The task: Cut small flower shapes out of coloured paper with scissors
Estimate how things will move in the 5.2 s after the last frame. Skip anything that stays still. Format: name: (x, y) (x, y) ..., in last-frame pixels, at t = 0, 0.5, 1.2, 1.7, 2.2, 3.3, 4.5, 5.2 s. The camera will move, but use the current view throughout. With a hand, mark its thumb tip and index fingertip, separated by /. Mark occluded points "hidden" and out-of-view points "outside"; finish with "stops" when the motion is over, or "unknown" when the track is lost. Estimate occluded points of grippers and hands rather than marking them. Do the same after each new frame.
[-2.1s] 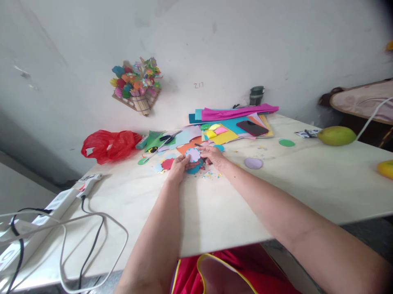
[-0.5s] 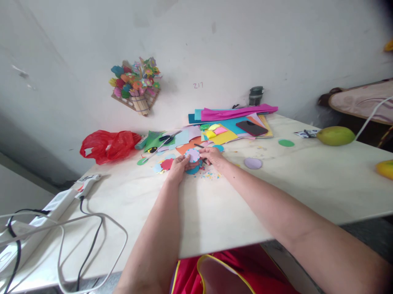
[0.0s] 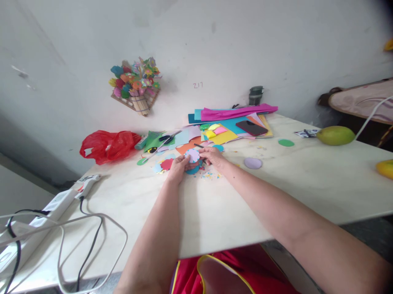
lavender paper flower: (193, 154) (193, 155) (193, 154) (192, 154) (191, 153) (188, 154) (181, 151) (181, 152)
left hand: (194, 154)/(192, 158) (196, 155)/(192, 160) (197, 159)/(195, 159) (195, 157)/(193, 159) (194, 157)/(191, 158) (190, 154)/(187, 157) (182, 152)/(178, 155) (181, 153)/(179, 154)
right hand: (199, 155)/(197, 153) (195, 155)/(199, 157) (194, 155)/(199, 157) (192, 154)/(200, 157) (192, 155)/(197, 158) (210, 159)/(208, 154) (192, 157)/(195, 161) (190, 161)/(195, 163)

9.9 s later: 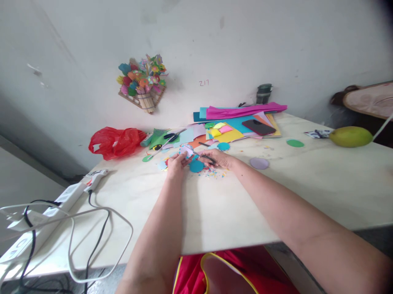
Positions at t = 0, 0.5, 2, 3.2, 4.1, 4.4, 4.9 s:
lavender paper flower: (187, 150) (187, 151) (193, 153) (193, 153) (193, 154) (196, 155) (199, 159)
left hand: (189, 151)/(185, 152) (188, 151)/(185, 153) (194, 155)/(189, 157) (194, 155)/(187, 160) (193, 156)/(189, 157) (196, 158)/(193, 159) (200, 162)/(197, 164)
right hand: (196, 160)/(201, 161) (197, 160)/(201, 161) (199, 158)/(202, 159) (197, 159)/(201, 159) (198, 157)/(204, 158) (199, 156)/(202, 152) (202, 157)/(201, 149)

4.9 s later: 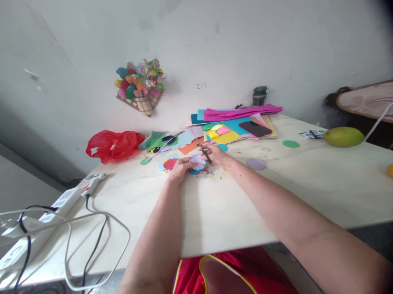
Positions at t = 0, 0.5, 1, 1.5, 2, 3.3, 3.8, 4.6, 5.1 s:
lavender paper flower: (197, 161) (194, 157) (188, 154) stops
left hand: (198, 164)/(195, 166) (194, 160)/(191, 160) (187, 156)/(184, 157) (186, 155)/(181, 157) (186, 156)/(181, 158) (186, 156)/(182, 157) stops
right hand: (200, 159)/(199, 151) (196, 162)/(196, 155) (195, 156)/(202, 162) (196, 164)/(203, 165) unknown

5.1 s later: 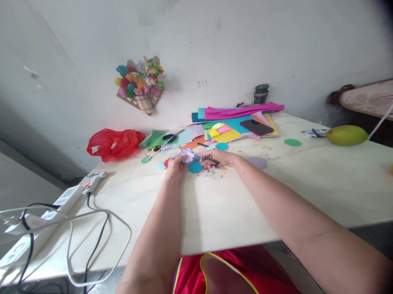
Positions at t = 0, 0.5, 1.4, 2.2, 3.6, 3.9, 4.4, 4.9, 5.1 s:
lavender paper flower: (187, 154) (187, 154) (188, 155) (191, 156) (191, 157) (191, 156) (190, 156) (193, 158) (195, 159)
black-handled scissors: (206, 158) (206, 158) (206, 157) (205, 157) (205, 157) (205, 156) (206, 156) (206, 151) (206, 150)
left hand: (187, 155)/(184, 155) (187, 155)/(184, 155) (189, 155)/(186, 154) (191, 157)/(189, 156) (191, 156)/(188, 157) (191, 157)/(188, 156) (190, 156)/(187, 155) (193, 158)/(190, 157) (196, 160)/(192, 160)
right hand: (198, 166)/(201, 165) (198, 165)/(200, 164) (198, 163)/(197, 162) (197, 162)/(198, 161) (198, 163)/(196, 161) (198, 163)/(197, 161) (198, 163)/(198, 161) (197, 159)/(200, 157) (197, 158)/(200, 152)

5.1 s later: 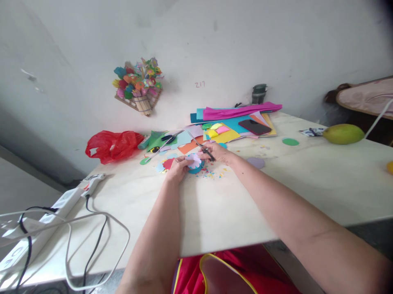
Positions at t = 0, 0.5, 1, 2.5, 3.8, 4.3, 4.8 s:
lavender paper flower: (194, 160) (196, 161) (193, 157) (186, 155) stops
black-handled scissors: (205, 150) (204, 151) (203, 152) (204, 158) stops
left hand: (195, 161)/(191, 161) (197, 162)/(193, 163) (194, 160)/(192, 158) (186, 155)/(182, 156) stops
right hand: (196, 159)/(199, 153) (199, 158)/(197, 150) (198, 159)/(197, 152) (194, 163)/(202, 165) stops

